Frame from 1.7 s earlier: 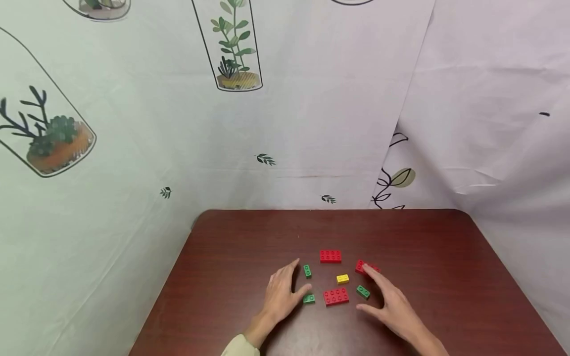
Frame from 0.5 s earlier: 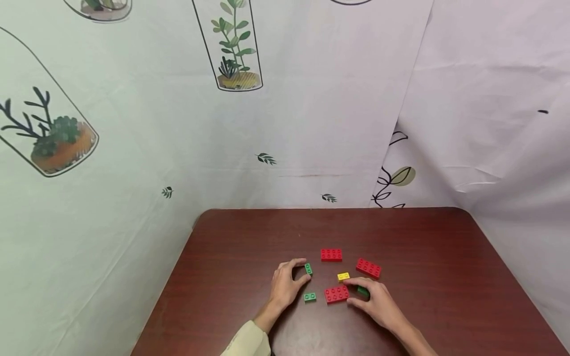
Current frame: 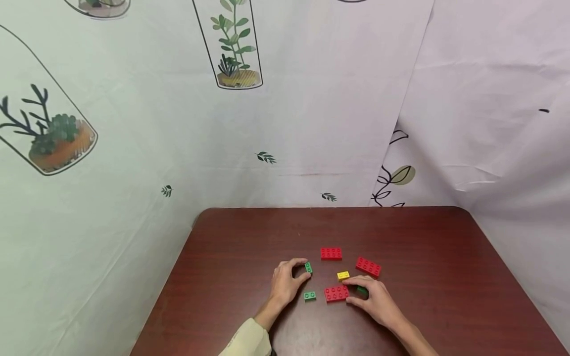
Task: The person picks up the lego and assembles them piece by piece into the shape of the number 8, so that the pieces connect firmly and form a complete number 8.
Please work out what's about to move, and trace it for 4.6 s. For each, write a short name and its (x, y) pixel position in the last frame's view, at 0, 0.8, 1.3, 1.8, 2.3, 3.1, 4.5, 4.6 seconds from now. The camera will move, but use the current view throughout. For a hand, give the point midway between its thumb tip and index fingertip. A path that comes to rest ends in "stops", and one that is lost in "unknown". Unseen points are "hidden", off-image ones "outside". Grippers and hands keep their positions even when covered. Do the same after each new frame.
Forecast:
small green lego brick: (308, 267) (317, 271) (323, 281) (325, 285) stops
left hand: (306, 271) (314, 275) (321, 284) (324, 290) stops

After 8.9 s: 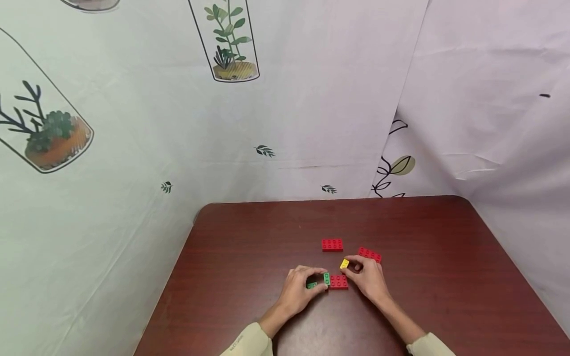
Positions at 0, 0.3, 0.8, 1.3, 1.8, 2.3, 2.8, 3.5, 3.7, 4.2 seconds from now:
small yellow lego brick: (345, 264) (346, 262) (349, 262) (348, 268) (346, 274) stops
right hand: (341, 268) (342, 266) (345, 266) (345, 272) (342, 279) (341, 282) stops

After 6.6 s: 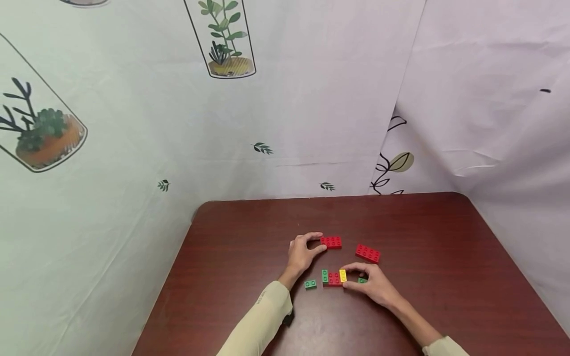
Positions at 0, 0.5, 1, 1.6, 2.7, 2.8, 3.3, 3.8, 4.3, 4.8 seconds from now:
red lego brick: (331, 242) (331, 242) (330, 243) (329, 247) (334, 262) (335, 265) (334, 271) stops
left hand: (322, 242) (321, 245) (321, 245) (319, 248) (324, 265) (324, 268) (324, 274) stops

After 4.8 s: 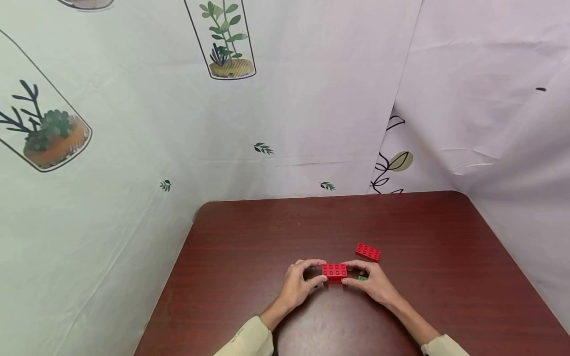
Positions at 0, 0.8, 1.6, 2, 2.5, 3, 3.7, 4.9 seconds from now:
left hand: (324, 274) (324, 275) (324, 274) (324, 275) (324, 274) (324, 275) (324, 275) (311, 284)

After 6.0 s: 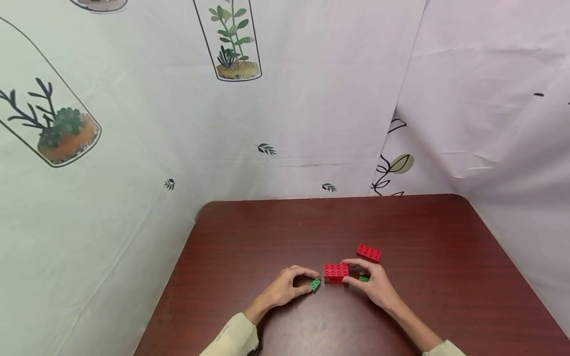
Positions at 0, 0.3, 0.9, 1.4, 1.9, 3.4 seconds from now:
small green lego brick: (315, 285) (314, 280) (316, 261) (325, 264) stops
left hand: (313, 287) (312, 280) (313, 263) (323, 266) (323, 269) (326, 271)

